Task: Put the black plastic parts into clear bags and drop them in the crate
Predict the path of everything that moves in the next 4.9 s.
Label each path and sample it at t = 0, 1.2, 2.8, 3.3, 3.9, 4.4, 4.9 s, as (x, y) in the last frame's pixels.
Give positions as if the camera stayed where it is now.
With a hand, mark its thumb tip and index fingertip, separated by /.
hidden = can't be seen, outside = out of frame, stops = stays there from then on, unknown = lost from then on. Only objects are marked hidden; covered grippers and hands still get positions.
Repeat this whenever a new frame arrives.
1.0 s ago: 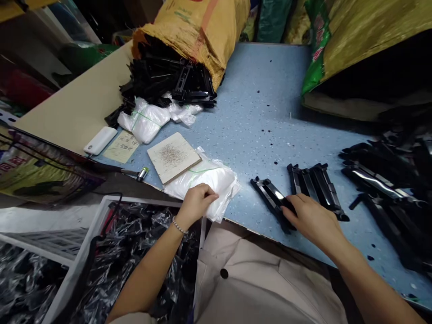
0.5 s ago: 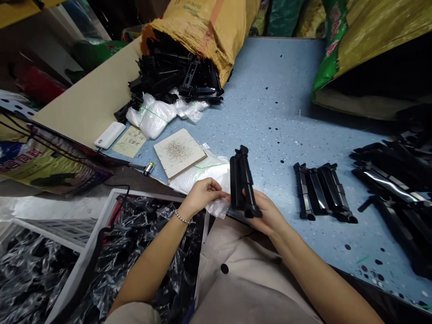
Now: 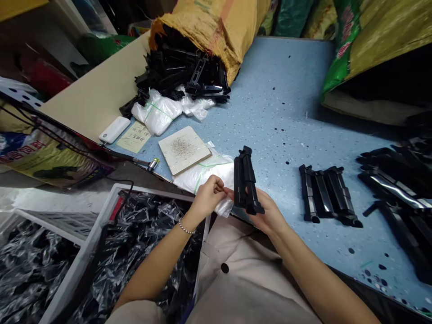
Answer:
black plastic part: (247, 181) (246, 197) outside hidden hidden hidden hidden
black plastic part: (315, 193) (315, 193) hidden hidden (308, 194) (300, 198) (285, 200)
clear plastic bag: (223, 195) (222, 186) outside hidden hidden hidden hidden
left hand: (225, 193)/(221, 189) (222, 215)/(235, 190) (102, 308)/(94, 317) unknown
right hand: (247, 189)/(238, 191) (245, 206)/(237, 214) (229, 216)/(231, 209) (225, 218)/(227, 212) (320, 188)/(302, 180) (313, 207)/(316, 198) (286, 207)/(281, 195)

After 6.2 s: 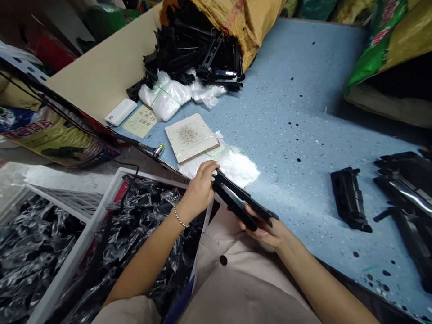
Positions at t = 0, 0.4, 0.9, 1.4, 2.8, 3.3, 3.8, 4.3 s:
black plastic part: (242, 200) (242, 206) (243, 197) (245, 182) hidden hidden hidden hidden
black plastic part: (350, 198) (350, 198) (350, 198) (350, 198) (350, 198) (350, 198) (328, 186) (313, 191)
clear plastic bag: (221, 176) (218, 178) (224, 176) (239, 178) hidden hidden hidden hidden
left hand: (207, 183)/(218, 168) (205, 178)/(206, 176) (212, 185)/(224, 165) (221, 211)/(228, 207) unknown
right hand: (246, 205)/(238, 214) (248, 207)/(245, 219) (248, 203)/(242, 214) (249, 194)/(252, 185) (209, 211)/(211, 202) (215, 215)/(210, 212) (330, 192)/(330, 180) (313, 204)/(324, 194)

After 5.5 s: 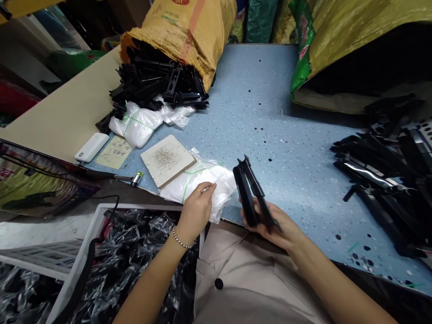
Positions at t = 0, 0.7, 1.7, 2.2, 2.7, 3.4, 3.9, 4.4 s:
black plastic part: (252, 193) (233, 192) outside outside hidden hidden hidden hidden
clear plastic bag: (221, 192) (231, 186) outside outside hidden hidden hidden hidden
left hand: (208, 198)/(217, 186) (221, 222)/(234, 201) outside outside outside (232, 181)/(231, 168) unknown
right hand: (251, 211)/(243, 207) (237, 205)/(238, 197) unknown

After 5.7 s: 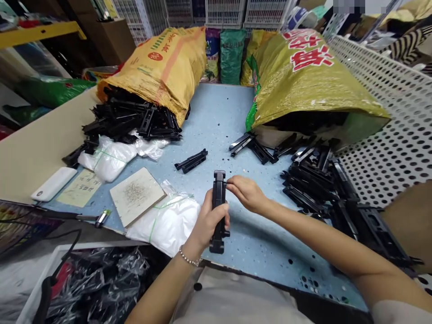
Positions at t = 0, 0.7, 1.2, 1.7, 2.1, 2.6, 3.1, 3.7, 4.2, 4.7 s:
black plastic part: (219, 212) (226, 222) (252, 240) stops
black plastic part: (262, 151) (262, 151) (234, 190) (226, 214) (216, 211) (269, 249) stops
black plastic part: (241, 144) (241, 144) (241, 144) (241, 144) (241, 144) (230, 158) (236, 216) (213, 207) (229, 236) (238, 235)
black plastic part: (191, 161) (191, 161) (191, 161) (191, 161) (191, 161) (191, 161) (191, 161) (191, 161) (189, 164) (215, 216)
left hand: (228, 206)/(224, 196) (223, 213)/(223, 204) (223, 190)/(227, 186) (228, 196)/(224, 185) (218, 196)/(219, 192) (218, 198)/(212, 186) (235, 198)/(234, 199) (216, 194)/(210, 191) (221, 218)/(216, 205) (221, 200)/(218, 193)
right hand: (227, 188)/(228, 190) (243, 172)/(241, 173) (246, 187)/(237, 197) (235, 190)/(234, 195) (223, 213)/(229, 214) (237, 168)/(230, 173) (235, 187)/(235, 185) (223, 230)/(226, 223) (198, 165)/(195, 160) (224, 192)/(223, 190)

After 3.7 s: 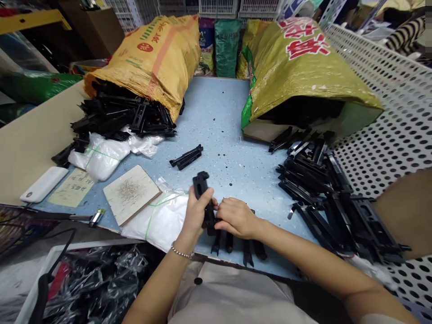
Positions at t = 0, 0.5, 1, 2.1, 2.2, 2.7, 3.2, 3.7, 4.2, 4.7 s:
black plastic part: (224, 239) (224, 239) (224, 239) (224, 239) (224, 239) (224, 239) (224, 239) (241, 227) (250, 221) (259, 218)
black plastic part: (253, 248) (253, 248) (253, 248) (253, 248) (253, 248) (253, 248) (253, 248) (257, 239) (271, 235) (280, 234)
black plastic part: (205, 203) (224, 229) (241, 220) stops
black plastic part: (186, 157) (183, 160) (209, 211) (211, 227) stops
black plastic part: hidden hidden hidden (284, 146) (281, 147) (213, 205) (207, 210) (192, 222) (208, 224) (204, 222)
left hand: (210, 190)/(205, 187) (217, 214)/(212, 201) (216, 196)/(213, 188) (208, 215)/(199, 202) (206, 214)/(197, 201) (218, 195)/(219, 194) (211, 195)/(211, 195) (195, 211)/(194, 209) (207, 213)/(201, 201) (200, 210)/(196, 200)
right hand: (218, 225)/(221, 218) (193, 161)/(190, 156) (218, 187)/(218, 185) (278, 144)/(272, 141) (273, 144)/(269, 140) (239, 200)/(229, 189) (219, 216)/(221, 212) (245, 226)/(246, 207) (263, 222)/(262, 199) (274, 217)/(273, 202)

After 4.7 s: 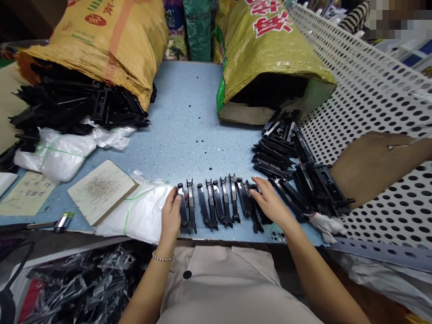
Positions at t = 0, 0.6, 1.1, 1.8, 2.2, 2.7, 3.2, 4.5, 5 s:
black plastic part: (186, 207) (192, 242) (200, 194) (164, 199) (162, 199) (165, 199) (169, 223) hidden hidden
clear plastic bag: hidden hidden (162, 213) (151, 223) (154, 224) (152, 217) (153, 214) hidden hidden
left hand: (180, 196)/(176, 188) (193, 217)/(194, 208) (161, 220)/(163, 222) (156, 218)/(149, 218) (158, 221)/(151, 220) (133, 226)/(144, 210) (144, 233)/(147, 204) unknown
right hand: (251, 192)/(251, 179) (217, 227)/(201, 205) (203, 210)/(206, 198) (170, 212)/(165, 213) (168, 210)/(164, 212) (169, 215)/(169, 214) (180, 216)/(168, 239) (144, 288)/(151, 271) (134, 311)/(141, 299)

